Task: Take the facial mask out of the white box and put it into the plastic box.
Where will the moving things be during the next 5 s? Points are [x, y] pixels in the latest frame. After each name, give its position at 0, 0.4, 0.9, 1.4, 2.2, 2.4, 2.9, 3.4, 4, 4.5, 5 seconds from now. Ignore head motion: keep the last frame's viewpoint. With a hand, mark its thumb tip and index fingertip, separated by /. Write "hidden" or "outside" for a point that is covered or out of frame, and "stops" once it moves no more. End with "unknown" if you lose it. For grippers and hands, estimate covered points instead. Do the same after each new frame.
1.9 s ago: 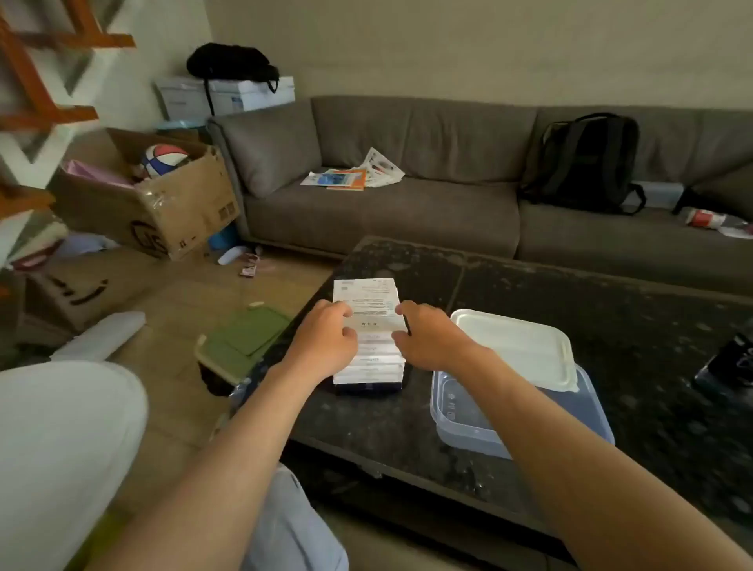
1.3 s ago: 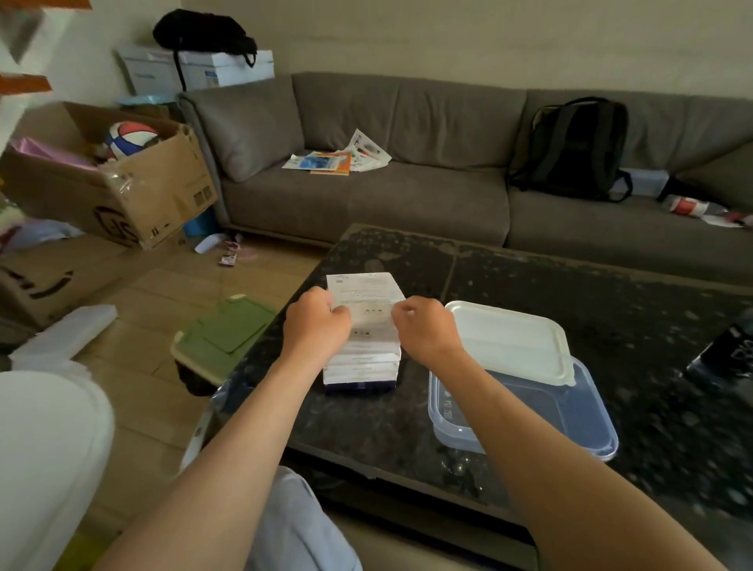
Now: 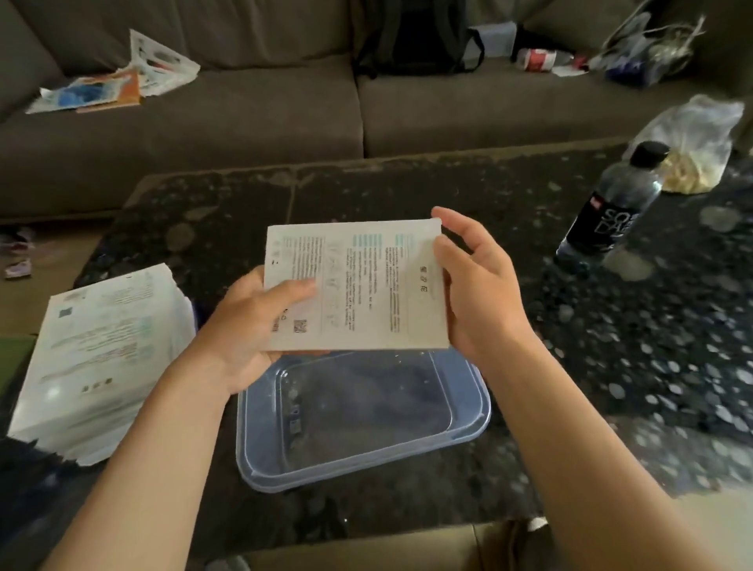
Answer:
white cardboard mask box: [355, 285] [355, 309] [350, 313] [340, 320] [337, 321] [337, 321] [325, 303] [333, 303] [336, 308] [323, 309] [323, 308]
left hand: [315, 284]/[318, 261] [329, 307]/[322, 283] [317, 313]/[321, 283] [312, 322]/[304, 287] [309, 323]/[303, 286] [308, 322]/[301, 286] [303, 307]/[281, 275] [309, 311]/[284, 278] [315, 316]/[288, 283] [300, 313]/[284, 283] [288, 311]/[281, 284]
right hand: [441, 234]/[432, 207] [399, 276]/[422, 213] [396, 298]/[424, 226] [390, 309]/[420, 234] [386, 310]/[423, 231] [401, 302]/[424, 229] [389, 301]/[394, 285] [399, 292]/[401, 297] [401, 290]/[404, 299] [417, 287]/[408, 305] [446, 279]/[429, 286]

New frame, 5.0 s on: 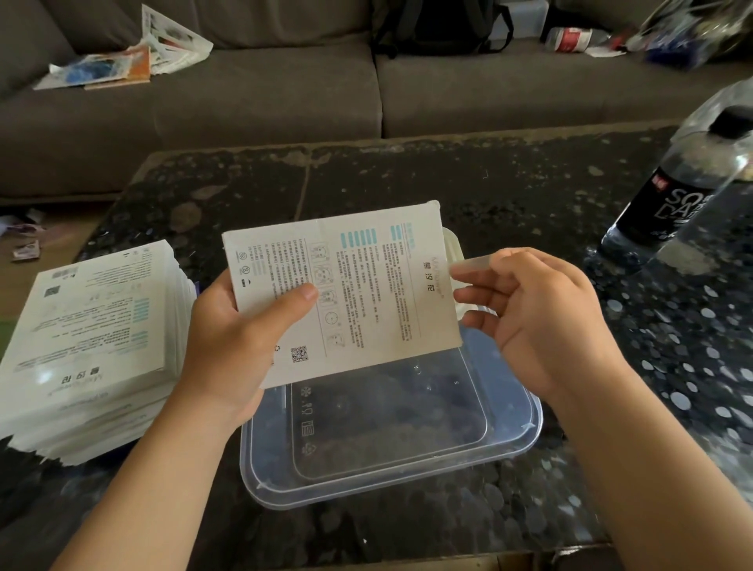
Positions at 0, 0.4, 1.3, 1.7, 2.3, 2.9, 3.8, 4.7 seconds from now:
white cardboard mask box: [344, 293] [347, 298] [352, 296] [353, 298] [353, 288] [356, 286] [351, 293] [369, 302]
left hand: [303, 295]/[295, 264] [307, 298]/[301, 265] [302, 301]/[305, 266] [304, 303]/[307, 266] [290, 298]/[298, 263] [290, 295]/[302, 263] [302, 300]/[306, 266] [351, 294]/[293, 249]
right hand: [491, 263]/[471, 271] [438, 270]/[447, 270] [451, 297]/[458, 253] [450, 296]/[462, 243] [473, 285]/[453, 241] [460, 292]/[423, 263] [468, 272]/[439, 272] [437, 310]/[430, 289]

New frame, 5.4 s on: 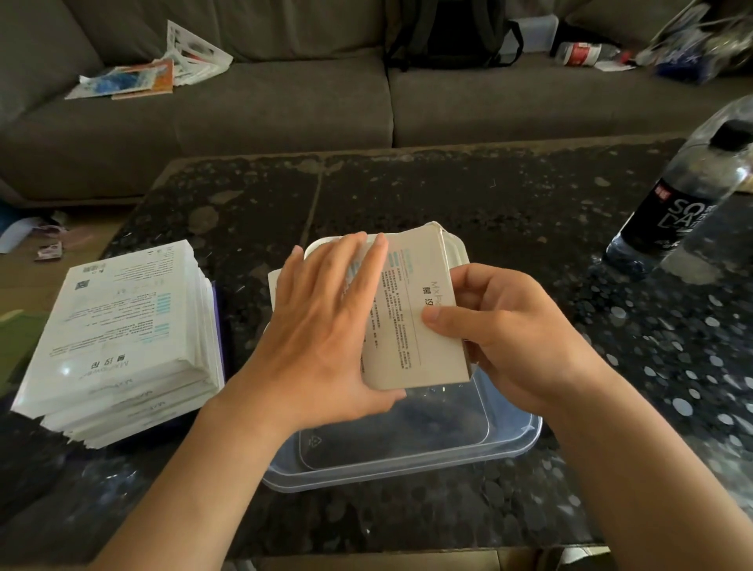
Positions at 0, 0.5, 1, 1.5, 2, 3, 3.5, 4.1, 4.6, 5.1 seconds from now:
white cardboard mask box: [371, 312] [358, 304] [359, 312] [353, 312] [339, 307] [337, 292] [334, 274] [318, 242] [306, 237] [306, 222]
white facial mask sachet: hidden hidden hidden hidden [441, 279] [458, 271] [428, 322] [407, 359] [440, 368] [448, 374]
left hand: [413, 395]/[381, 237] [394, 375]/[371, 244] [395, 381]/[377, 254] [390, 381]/[369, 255] [383, 370]/[353, 243] [394, 357]/[338, 232] [386, 344]/[320, 216] [364, 314]/[266, 198] [359, 313]/[260, 198] [360, 306]/[242, 202]
right hand: [422, 312]/[419, 296] [448, 290]/[447, 286] [430, 314]/[415, 308] [420, 315]/[402, 314] [443, 262]/[452, 284] [509, 261]/[498, 233] unknown

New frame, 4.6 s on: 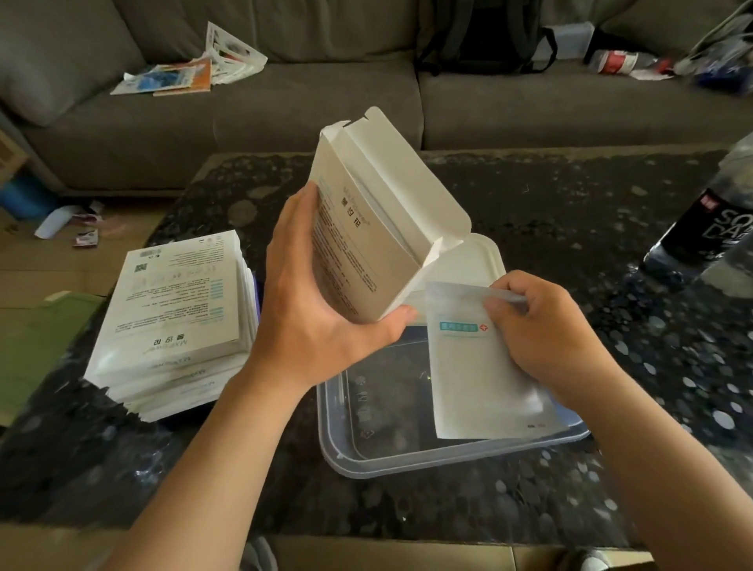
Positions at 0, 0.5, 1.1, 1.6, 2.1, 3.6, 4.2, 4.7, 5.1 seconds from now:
white cardboard mask box: [365, 230] [365, 216] [382, 238] [374, 272] [379, 274] [398, 296] [378, 297] [368, 294] [365, 292]
white facial mask sachet: [486, 363] [492, 370] [424, 390] [413, 397] [415, 398] [421, 402] stops
white facial mask sachet: hidden hidden hidden hidden hidden hidden [480, 296] [495, 262] [523, 245]
left hand: [412, 304]/[321, 192] [413, 298]/[304, 195] [412, 319]/[337, 194] [415, 333]/[375, 223] [416, 332]/[380, 231] [437, 364]/[429, 250] [416, 363]/[407, 255] [409, 361]/[398, 254] [406, 357]/[396, 252]
right hand: [489, 297]/[480, 310] [508, 305]/[497, 312] [443, 386]/[433, 323] [416, 423]/[405, 351] [417, 422]/[397, 357] [459, 310]/[483, 298] [481, 295]/[481, 297] [527, 244]/[517, 233] [591, 270]/[562, 238]

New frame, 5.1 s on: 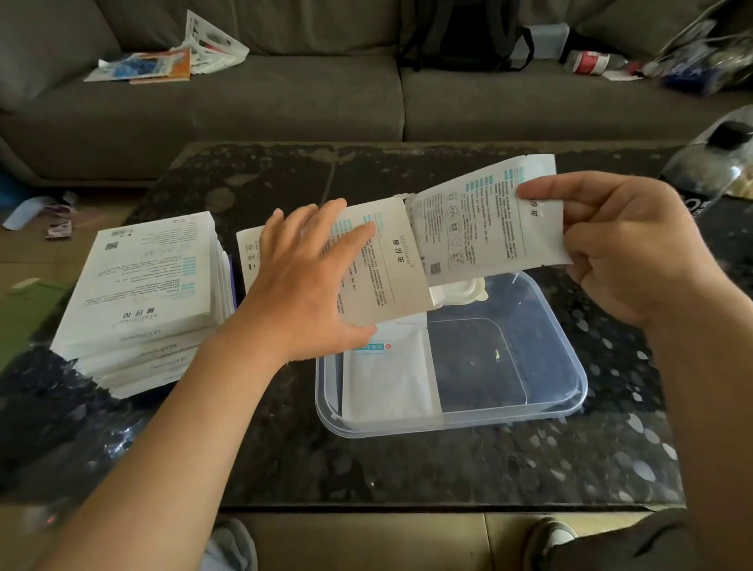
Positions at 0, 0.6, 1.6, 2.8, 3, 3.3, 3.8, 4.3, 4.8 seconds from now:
white cardboard mask box: [337, 268] [345, 256] [337, 255] [340, 259] [341, 259] [342, 262] [342, 262] [376, 278] [391, 281]
white facial mask sachet: [485, 220] [572, 335] [498, 349] [461, 369] [464, 368] [465, 367] [474, 380] stops
left hand: [376, 331]/[367, 230] [383, 318]/[371, 216] [381, 315]/[361, 214] [386, 320]/[364, 220] [388, 321]/[363, 222] [389, 323]/[366, 223] [390, 325]/[369, 225] [414, 349]/[410, 239] [426, 352]/[425, 242]
right hand: [547, 243]/[518, 211] [523, 230]/[527, 244] [472, 273]/[485, 286] [439, 403]/[419, 326] [437, 410]/[422, 336] [445, 410]/[430, 330] [441, 394]/[439, 323] [448, 282]/[451, 270] [438, 284]/[437, 263]

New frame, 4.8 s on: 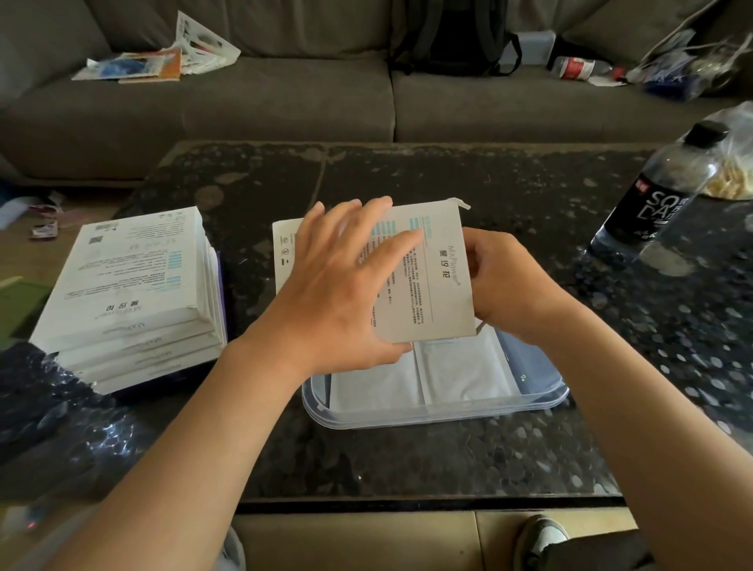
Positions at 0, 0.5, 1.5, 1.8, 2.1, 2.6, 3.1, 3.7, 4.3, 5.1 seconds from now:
white cardboard mask box: [376, 273] [339, 266] [307, 259] [302, 251] [305, 239] [308, 213] [311, 214] [320, 220] stops
white facial mask sachet: hidden [449, 253] [462, 222] [470, 236] [450, 245] [378, 341] [373, 349] [373, 359] [370, 359] [365, 362]
left hand: [412, 344]/[411, 234] [378, 334]/[371, 230] [354, 313]/[336, 215] [350, 305]/[326, 211] [344, 288]/[306, 192] [358, 258]/[289, 173] [364, 256]/[293, 173] [374, 264]/[308, 179] [375, 267]/[313, 181] [370, 277]/[320, 184]
right hand: [424, 277]/[423, 256] [456, 251]/[448, 250] [468, 204]/[476, 191] [481, 186]/[497, 179] [484, 190]/[487, 189] [378, 288]/[381, 286] [377, 347]/[362, 279] [382, 393]/[368, 325] [364, 395]/[348, 325] [454, 263]/[440, 264]

